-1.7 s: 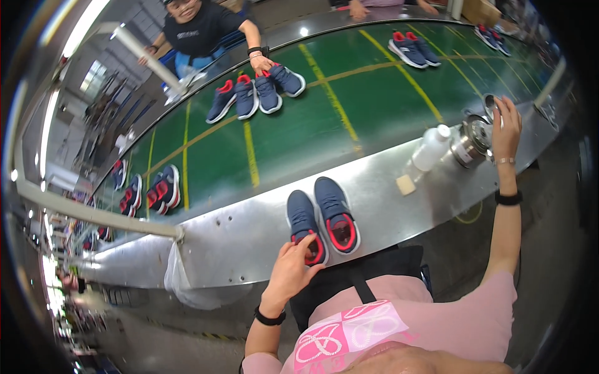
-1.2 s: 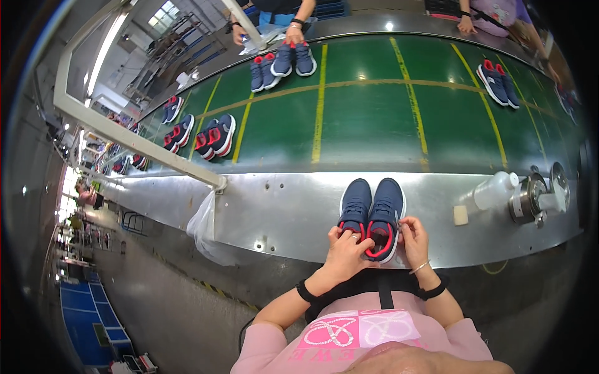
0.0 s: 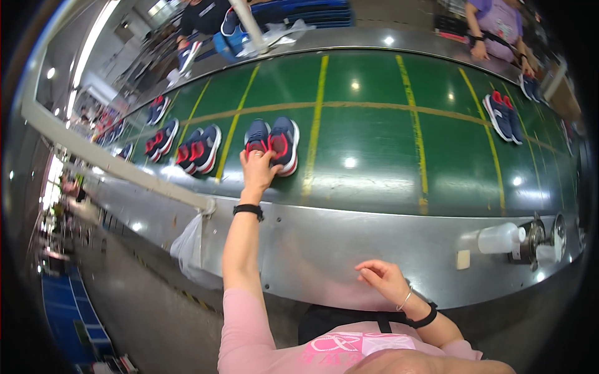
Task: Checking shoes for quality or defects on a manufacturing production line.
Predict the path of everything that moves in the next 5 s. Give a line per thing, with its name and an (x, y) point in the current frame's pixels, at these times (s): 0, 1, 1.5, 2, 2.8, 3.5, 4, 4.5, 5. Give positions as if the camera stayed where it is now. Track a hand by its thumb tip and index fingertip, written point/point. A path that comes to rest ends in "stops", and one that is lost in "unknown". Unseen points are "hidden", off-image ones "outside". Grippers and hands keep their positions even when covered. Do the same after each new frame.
navy sneaker with red lining (first pair, left shoe): (256, 140) (250, 157) stops
left hand: (282, 166)/(272, 154) (322, 266)/(313, 253) (325, 267)/(316, 255) (329, 268)/(321, 256) (331, 270)/(325, 259) unknown
right hand: (362, 272)/(355, 269) (360, 279)/(355, 281) (363, 279)/(359, 282) unknown

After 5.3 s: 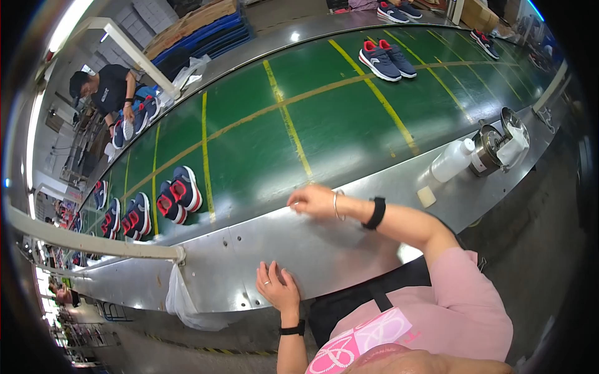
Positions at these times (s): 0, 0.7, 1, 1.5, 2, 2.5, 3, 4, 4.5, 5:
navy sneaker with red lining (second pair, left shoe): (398, 58) (397, 65) (392, 63) (383, 59) (329, 171) (333, 249) (324, 250) (335, 242) (335, 241) (339, 244)
navy sneaker with red lining (second pair, right shoe): (379, 61) (366, 60) (370, 63) (370, 73) (349, 192) (368, 256) (363, 244) (374, 224) (375, 223) (380, 223)
left hand: (284, 272)/(273, 264) (289, 277)/(279, 268) (290, 270)/(282, 263) (293, 273)/(284, 265) (290, 268)/(279, 261) (303, 251)/(298, 237) (313, 265)/(300, 246) (335, 255)/(332, 242) (334, 257)/(332, 243) (336, 267)/(335, 249)
right hand: (293, 207)/(291, 205) (371, 62)/(375, 44) (369, 64)/(377, 49) (363, 79)/(361, 71) (347, 208)/(339, 204) (369, 282)/(358, 260) (372, 246)/(364, 228) (388, 222)/(372, 221) (389, 224)/(372, 223) (397, 227)/(381, 227)

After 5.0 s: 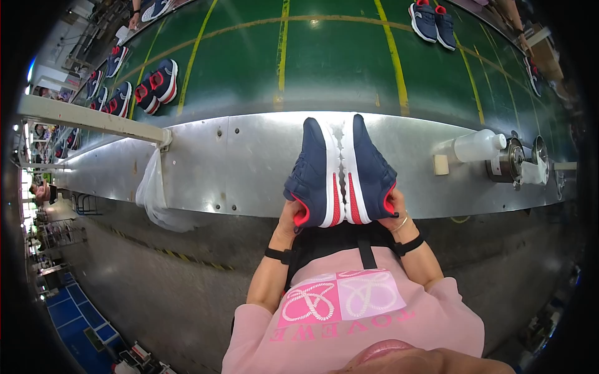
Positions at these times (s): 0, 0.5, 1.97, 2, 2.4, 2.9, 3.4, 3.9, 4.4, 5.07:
navy sneaker with red lining (second pair, left shoe): (314, 174) (314, 185) (328, 169) (328, 169) (326, 170) (323, 168) (330, 166) stops
navy sneaker with red lining (second pair, right shoe): (369, 170) (380, 178) (371, 165) (370, 166) (372, 165) (374, 165) (373, 167) (367, 168) (375, 170) (378, 168)
white cleaning cloth: (533, 171) (533, 171) (533, 171) (533, 171) (533, 171) (533, 171) (533, 171) (530, 168) (517, 169) (525, 161)
left hand: (302, 200)/(309, 180) (297, 204)/(295, 176) (309, 175)/(304, 161) (307, 174)/(306, 163) (296, 170)/(308, 166) (298, 168)/(309, 164) (322, 183)/(321, 171) (376, 207)/(360, 170) (383, 202)/(373, 169) (389, 201)/(382, 167)
right hand: (385, 184)/(367, 176) (403, 197)/(395, 166) (389, 173)/(389, 155) (390, 172)/(389, 155) (400, 166)/(392, 153) (401, 162)/(389, 151) (414, 163)/(405, 158) (536, 161)/(540, 157) (524, 153)/(527, 151) (535, 145)/(536, 142)

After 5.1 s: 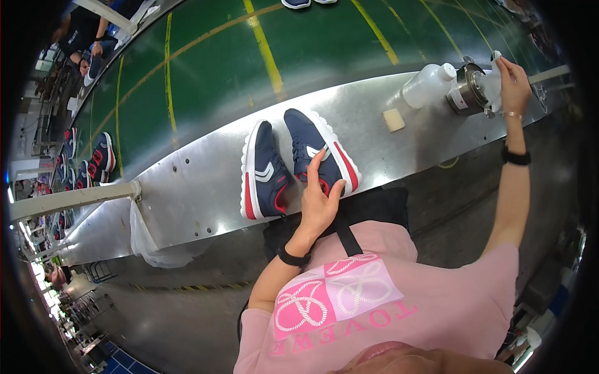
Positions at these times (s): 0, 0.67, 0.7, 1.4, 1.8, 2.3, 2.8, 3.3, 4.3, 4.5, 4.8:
navy sneaker with red lining (second pair, left shoe): (263, 171) (263, 171) (263, 171) (263, 171) (263, 171) (263, 171) (263, 171) (263, 171) (263, 164) (277, 154) (283, 145)
navy sneaker with red lining (second pair, right shoe): (320, 151) (320, 148) (320, 148) (321, 149) (320, 150) (320, 153) (319, 152) (318, 153) (316, 144) (314, 143) (320, 129)
white cleaning cloth: (492, 84) (327, 128) (324, 125) (328, 128) (296, 97) (303, 102) (317, 120) (381, 99) (510, 88) stops
left hand: (340, 182)/(319, 150) (349, 183)/(333, 158) (349, 183)/(334, 159) (347, 184)/(335, 160) (345, 184)/(332, 161) (347, 185)/(335, 163) (348, 185)/(334, 165) (338, 182)/(327, 165) (271, 194)/(247, 167) (275, 173)/(257, 159) (264, 162)/(265, 145)
right hand: (498, 63)/(498, 59) (338, 137)/(337, 134) (337, 136)/(335, 132) (334, 131)/(332, 127) (295, 97)/(297, 94) (308, 107)/(309, 105) (324, 123)/(322, 120) (394, 87)/(396, 81) (350, 169)/(339, 147) (341, 170)/(332, 144) (349, 150)/(340, 128)

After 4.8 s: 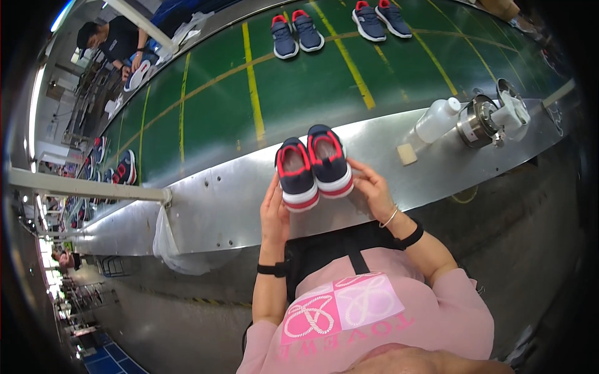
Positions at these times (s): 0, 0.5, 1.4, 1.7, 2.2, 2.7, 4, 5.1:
navy sneaker with red lining (second pair, left shoe): (296, 174) (295, 166) (293, 181) (293, 168) (201, 117) (182, 131) stops
navy sneaker with red lining (second pair, right shoe): (329, 161) (328, 150) (327, 165) (329, 164) (227, 104) (201, 112) stops
navy sneaker with red lining (third pair, left shoe): (307, 30) (307, 30) (307, 30) (307, 30) (307, 30) (301, 33) (308, 182) (318, 188)
navy sneaker with red lining (third pair, right shoe): (284, 37) (284, 37) (284, 37) (284, 37) (284, 37) (245, 38) (334, 186) (358, 175)
left hand: (277, 188)/(281, 172) (273, 180)/(281, 167) (277, 198)/(270, 185) (332, 211)/(322, 192) (226, 127)/(217, 123) (210, 149)/(195, 126) (310, 198)/(290, 174) (318, 205)/(319, 191)
right hand: (355, 182)/(348, 161) (356, 167)/(347, 148) (358, 179)/(350, 175) (338, 130)/(331, 127) (291, 59)/(289, 43) (265, 44)/(278, 26) (355, 199)/(350, 171) (377, 179)/(363, 173)

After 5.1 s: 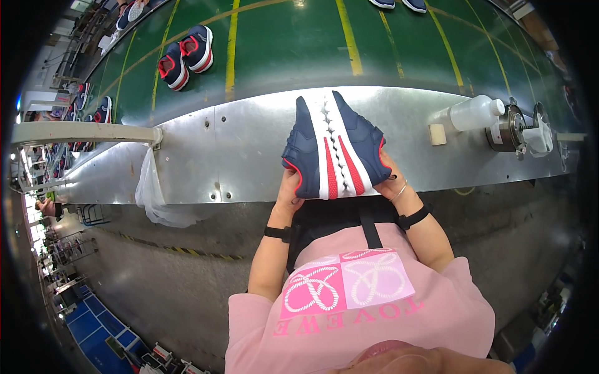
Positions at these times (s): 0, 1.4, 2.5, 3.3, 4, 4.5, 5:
navy sneaker with red lining (third pair, left shoe): (308, 147) (312, 151) (268, 123) (300, 143) stops
navy sneaker with red lining (third pair, right shoe): (359, 143) (366, 145) (334, 126) (340, 145) (337, 147) (342, 147) (347, 153)
white cleaning cloth: (539, 137) (539, 137) (539, 137) (542, 134) (519, 130) (539, 125) (501, 125)
left hand: (305, 166)/(309, 151) (303, 171)/(310, 156) (298, 156)/(299, 141) (341, 162)/(337, 144) (336, 162)/(332, 145) (344, 162)/(333, 140) (344, 169)/(345, 154)
right hand: (375, 150)/(361, 141) (383, 155)/(363, 149) (348, 134)/(341, 119) (535, 134)/(537, 132) (526, 116)/(526, 114) (547, 120)/(548, 115) (509, 111)/(508, 104)

